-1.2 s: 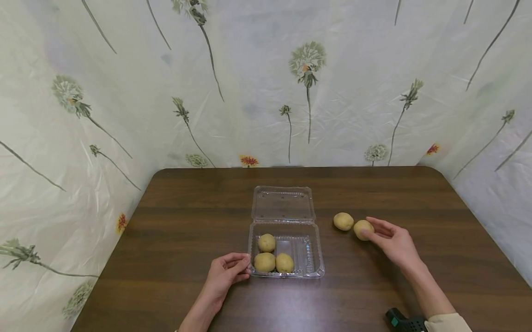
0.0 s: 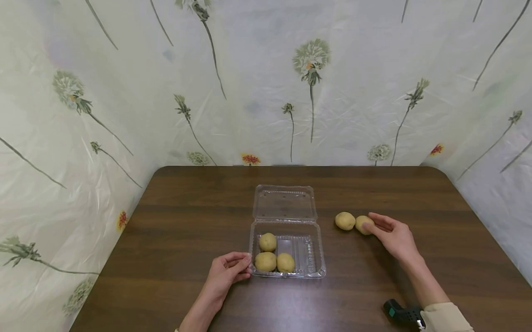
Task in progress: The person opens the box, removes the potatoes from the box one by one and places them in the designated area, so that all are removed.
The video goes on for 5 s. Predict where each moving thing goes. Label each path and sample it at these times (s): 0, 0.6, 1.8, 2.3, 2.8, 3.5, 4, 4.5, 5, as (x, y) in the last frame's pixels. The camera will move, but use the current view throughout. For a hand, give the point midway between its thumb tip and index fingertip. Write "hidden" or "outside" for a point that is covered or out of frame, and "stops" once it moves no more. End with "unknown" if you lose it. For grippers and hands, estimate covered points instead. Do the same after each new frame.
right hand: (373, 215) (375, 216) (380, 235) (364, 241) (350, 243) (333, 245) (319, 247) (308, 249) (298, 254)

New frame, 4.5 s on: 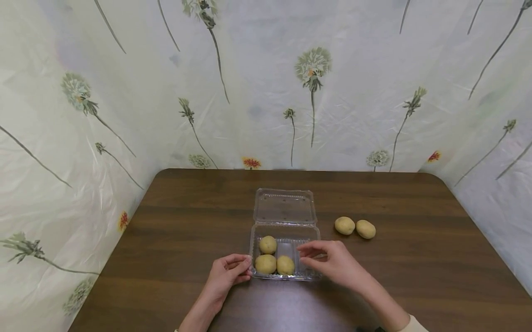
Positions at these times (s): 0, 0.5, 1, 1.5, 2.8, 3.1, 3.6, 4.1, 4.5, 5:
small yellow potato: (286, 266) (286, 266) (286, 266) (285, 264) (286, 265) (287, 264) (292, 260) (297, 258) (301, 255) (311, 252)
right hand: (308, 251) (298, 256) (293, 256) (292, 256) (290, 261) (292, 258) (298, 253) (303, 250) (309, 248) (318, 246)

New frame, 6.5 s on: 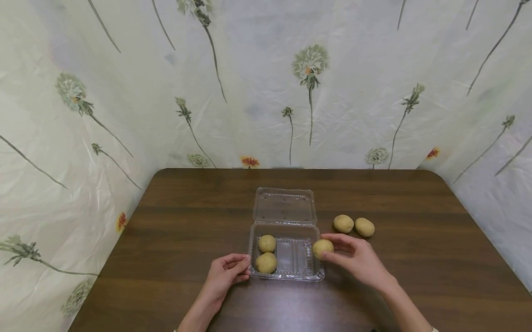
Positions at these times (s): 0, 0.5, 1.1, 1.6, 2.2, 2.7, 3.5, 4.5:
small yellow potato: (322, 249) (330, 247) (336, 247) (341, 248) (343, 247) (344, 246) stops
right hand: (330, 243) (338, 241) (343, 240) (346, 241) (348, 241) (349, 238) (357, 238) (358, 256)

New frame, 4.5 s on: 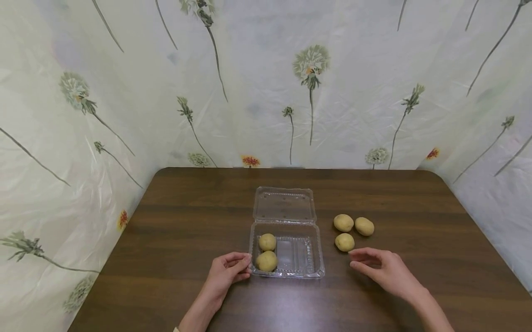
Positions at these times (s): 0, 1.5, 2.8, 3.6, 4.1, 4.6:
right hand: (357, 255) (317, 253) (282, 253) (275, 253) stops

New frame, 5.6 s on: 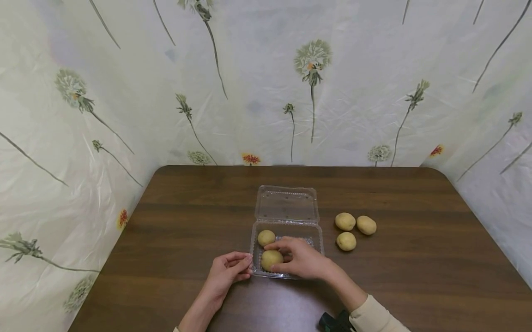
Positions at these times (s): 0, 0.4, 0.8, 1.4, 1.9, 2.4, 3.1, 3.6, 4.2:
larger yellow potato: (272, 261) (272, 259) (276, 258) (279, 257) (283, 254) (286, 256) (295, 257) (302, 255) (311, 262)
right hand: (278, 255) (279, 253) (282, 253) (286, 252) (292, 248) (295, 249) (304, 250) (311, 248) (320, 255)

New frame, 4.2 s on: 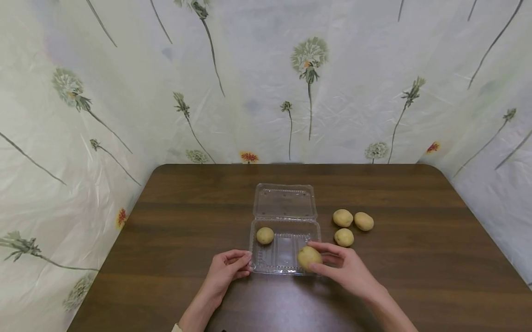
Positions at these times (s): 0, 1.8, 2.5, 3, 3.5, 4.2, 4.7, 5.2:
larger yellow potato: (309, 258) (345, 265) (351, 257) (361, 250) (366, 245) (367, 241) stops
right hand: (318, 252) (353, 256) (359, 249) (368, 241) (373, 237) (373, 232) stops

